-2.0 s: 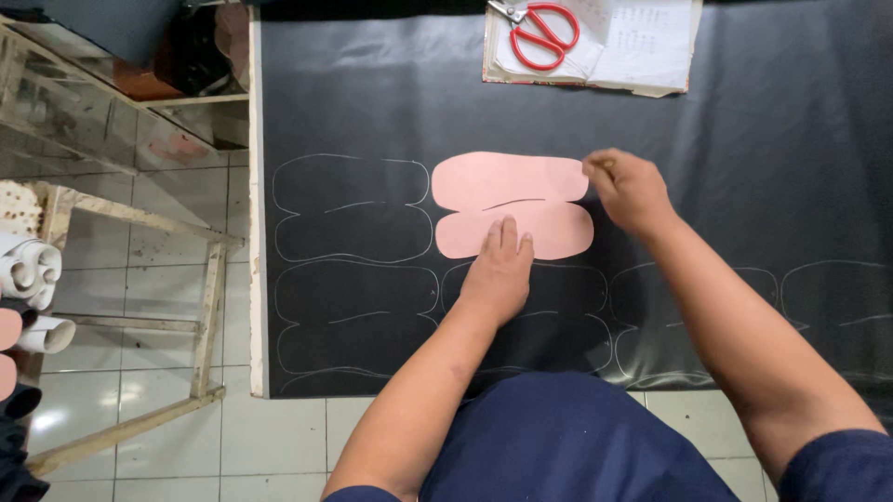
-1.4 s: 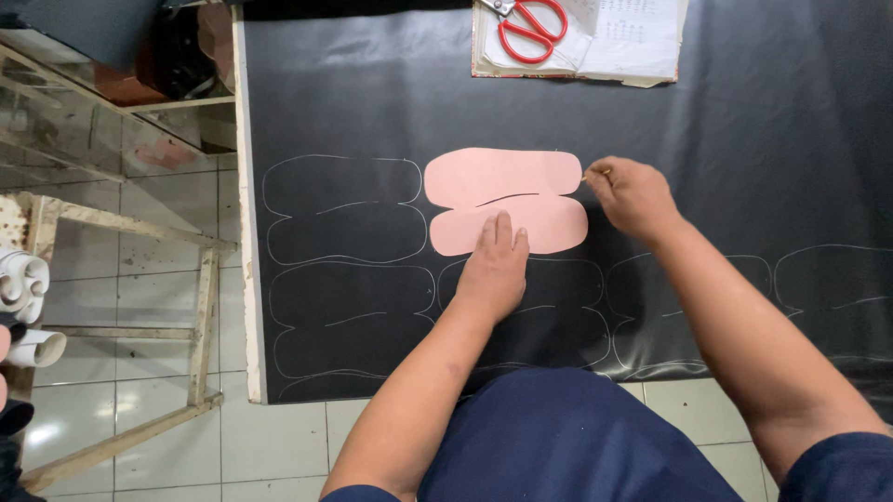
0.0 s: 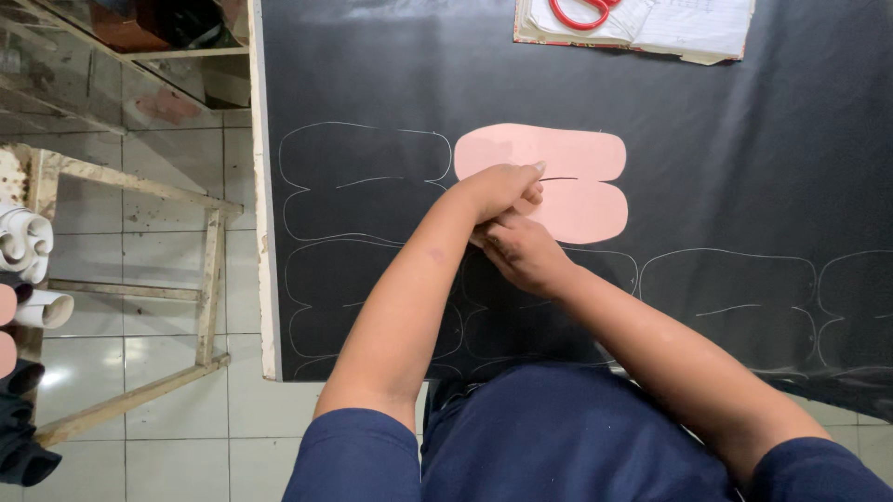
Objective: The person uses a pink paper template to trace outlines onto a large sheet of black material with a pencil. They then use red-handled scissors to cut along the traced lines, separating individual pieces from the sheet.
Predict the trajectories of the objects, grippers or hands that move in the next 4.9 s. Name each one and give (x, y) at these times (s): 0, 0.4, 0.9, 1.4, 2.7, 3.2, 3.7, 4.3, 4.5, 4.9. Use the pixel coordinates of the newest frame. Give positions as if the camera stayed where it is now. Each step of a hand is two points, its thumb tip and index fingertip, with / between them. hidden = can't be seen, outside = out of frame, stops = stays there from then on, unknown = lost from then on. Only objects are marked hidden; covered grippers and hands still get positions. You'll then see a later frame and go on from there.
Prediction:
pink paper sole template: (541, 183) (541, 183) (541, 183) (536, 185) (758, 189) (703, 183) (694, 183) stops
thin yellow pencil: (481, 237) (571, 186) (527, 185) (634, 194) (867, 223) (799, 211) (794, 208) stops
left hand: (538, 169)/(537, 197) (531, 233)/(541, 211) (531, 242)/(539, 208) (533, 244)/(530, 203) (522, 239)/(511, 200) (613, 238)/(598, 208) stops
right hand: (482, 246)/(476, 234) (571, 189)/(567, 188) (540, 179)/(538, 177) (636, 195)/(628, 195) (827, 232)/(859, 222) (772, 215)/(776, 204) (759, 214)/(761, 204) stops

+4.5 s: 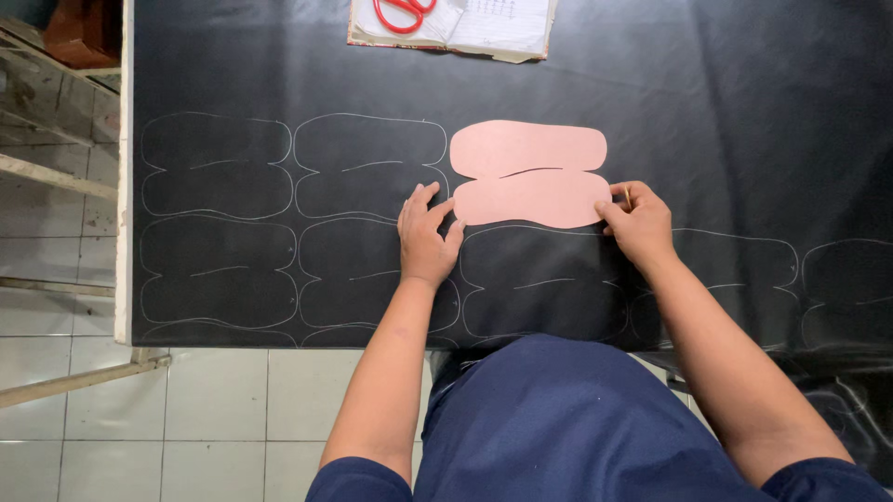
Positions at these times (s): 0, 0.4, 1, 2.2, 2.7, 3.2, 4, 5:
thin yellow pencil: (627, 198) (626, 196) (625, 196) (456, 204) (476, 171) (468, 121) (607, 155) (498, 226)
left hand: (462, 225)/(452, 203) (462, 225)/(452, 202) (462, 226)/(453, 204) (555, 260)/(542, 229) (548, 263)/(533, 205) (543, 267)/(536, 206) (540, 271)/(537, 206) (519, 185)/(529, 185)
right hand: (599, 203)/(606, 194) (598, 202)/(607, 195) (598, 201)/(607, 194) (454, 203)/(455, 200) (476, 168)/(480, 167) (467, 121)/(471, 118) (602, 158)/(605, 154) (501, 233)/(497, 226)

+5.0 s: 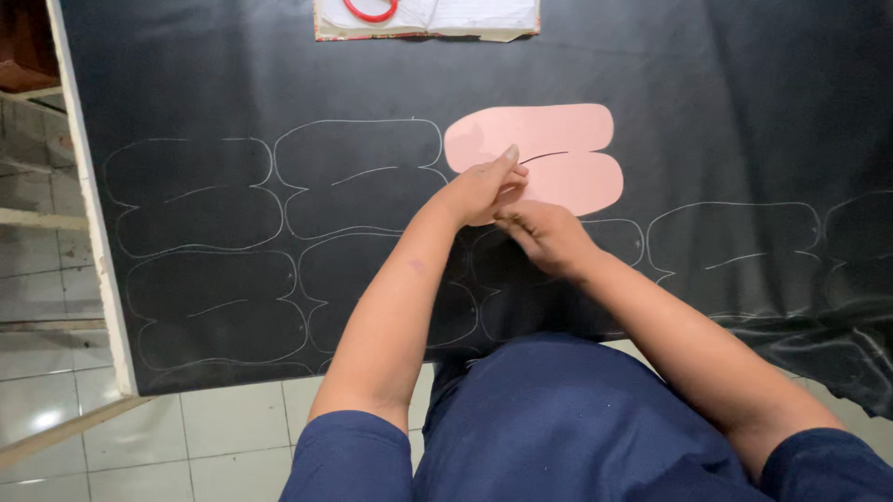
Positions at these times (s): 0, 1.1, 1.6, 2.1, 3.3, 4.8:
pink paper sole template: (534, 160) (534, 160) (534, 160) (525, 162) (692, 138) (692, 140)
thin yellow pencil: (504, 219) (523, 168) (612, 138) (606, 174) (783, 153) (781, 155)
left hand: (519, 171)/(527, 167) (517, 212)/(521, 195) (516, 211)/(519, 194) (509, 211)/(508, 189) (612, 208)/(595, 177) (605, 205)/(593, 186)
right hand: (508, 226)/(502, 219) (524, 162)/(519, 162) (601, 138)/(598, 141) (590, 189)/(590, 189) (756, 164)/(770, 155) (748, 164)/(757, 160)

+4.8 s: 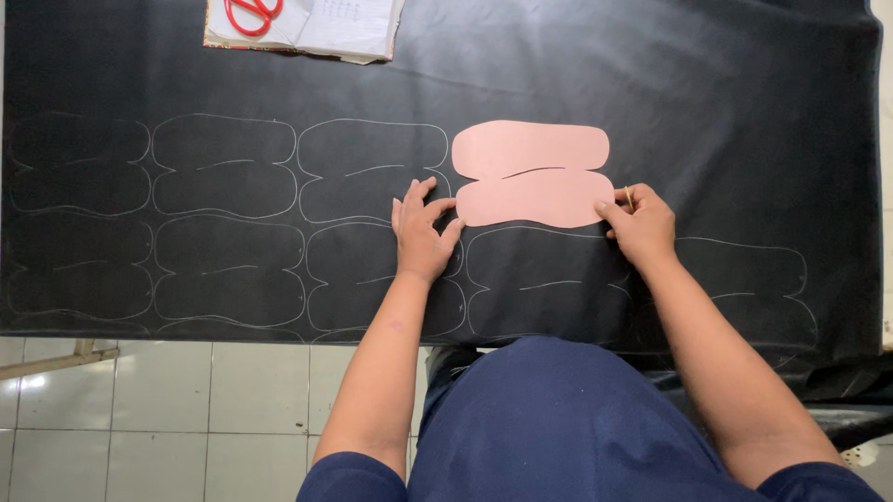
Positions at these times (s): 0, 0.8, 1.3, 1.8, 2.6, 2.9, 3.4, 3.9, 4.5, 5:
thin yellow pencil: (628, 198) (624, 199) (601, 172) (456, 201) (455, 150) (481, 114) (619, 129) (612, 171) (537, 219) (501, 228)
left hand: (463, 224)/(453, 206) (462, 224)/(454, 206) (518, 225)/(517, 218) (549, 263)/(534, 221) (538, 265)/(533, 210) (536, 267)/(534, 210) (533, 267)/(534, 209) (533, 262)/(534, 211) (516, 169)/(521, 194) (514, 182)/(528, 194)
right hand: (598, 203)/(611, 201) (596, 205)/(611, 203) (585, 186)/(599, 176) (455, 203)/(457, 200) (457, 155)/(458, 154) (479, 120)/(482, 118) (612, 132)/(613, 130) (608, 176)/(608, 171) (533, 226)/(534, 219) (509, 231)/(505, 223)

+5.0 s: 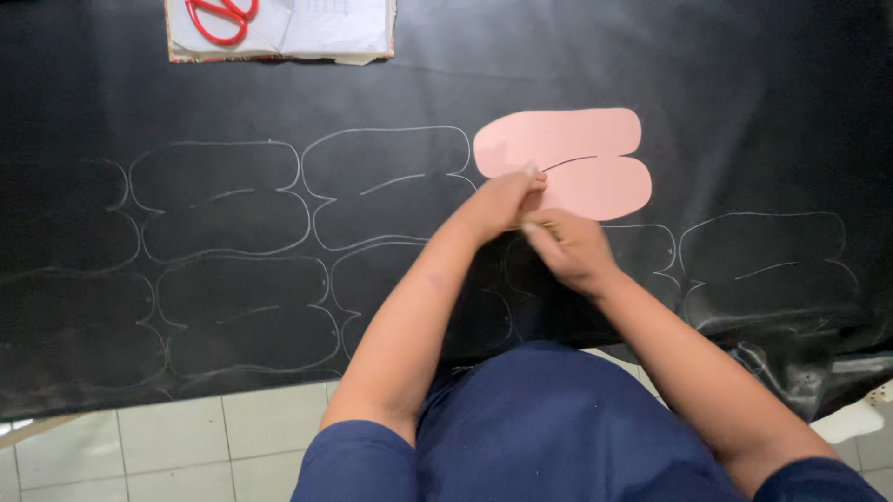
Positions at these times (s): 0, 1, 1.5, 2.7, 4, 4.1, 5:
pink paper sole template: (564, 165) (564, 165) (560, 171) (731, 154) stops
thin yellow pencil: (530, 224) (628, 155) (642, 179) (807, 174) stops
left hand: (534, 172)/(546, 182) (534, 234)/(548, 196) (525, 230)/(536, 194) (636, 215)/(627, 188) (632, 214)/(615, 187) (632, 214)/(616, 188) (632, 214)/(625, 192)
right hand: (540, 227)/(533, 219) (627, 150)/(624, 153) (620, 195)/(632, 188) (778, 183)/(788, 165) stops

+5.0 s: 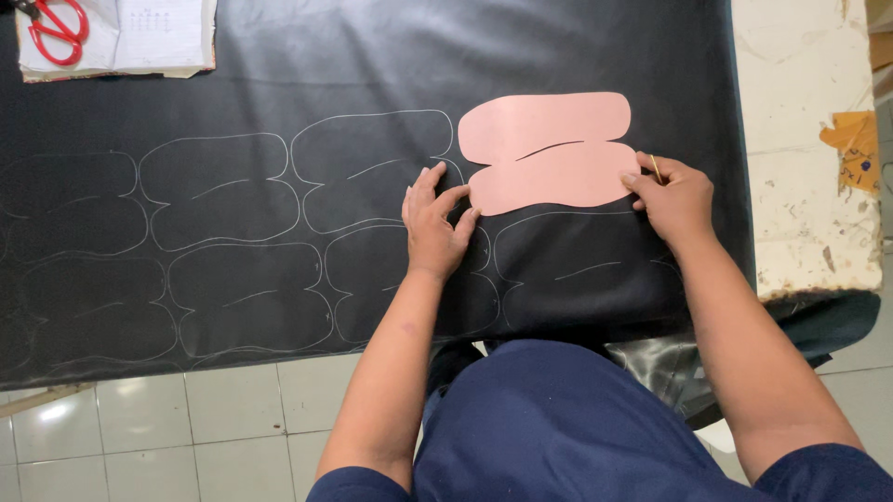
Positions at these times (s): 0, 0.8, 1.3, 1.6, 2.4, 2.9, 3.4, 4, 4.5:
thin yellow pencil: (654, 169) (643, 164) (474, 191) (468, 197) (482, 91) (649, 91) (652, 151) (514, 208) (580, 152)
left hand: (476, 213)/(467, 191) (503, 214)/(510, 202) (564, 249)/(547, 213) (562, 252)/(546, 213) (553, 259)/(545, 194) (555, 258)/(547, 196) (551, 244)/(546, 202) (520, 146)/(531, 178) (521, 206)/(530, 187)
right hand: (625, 176)/(639, 158) (620, 174)/(634, 161) (475, 194)/(478, 192) (464, 193)/(468, 191) (478, 96)/(483, 92) (646, 90)/(644, 92) (646, 154)/(643, 151) (515, 217)/(512, 211) (573, 149)/(569, 150)

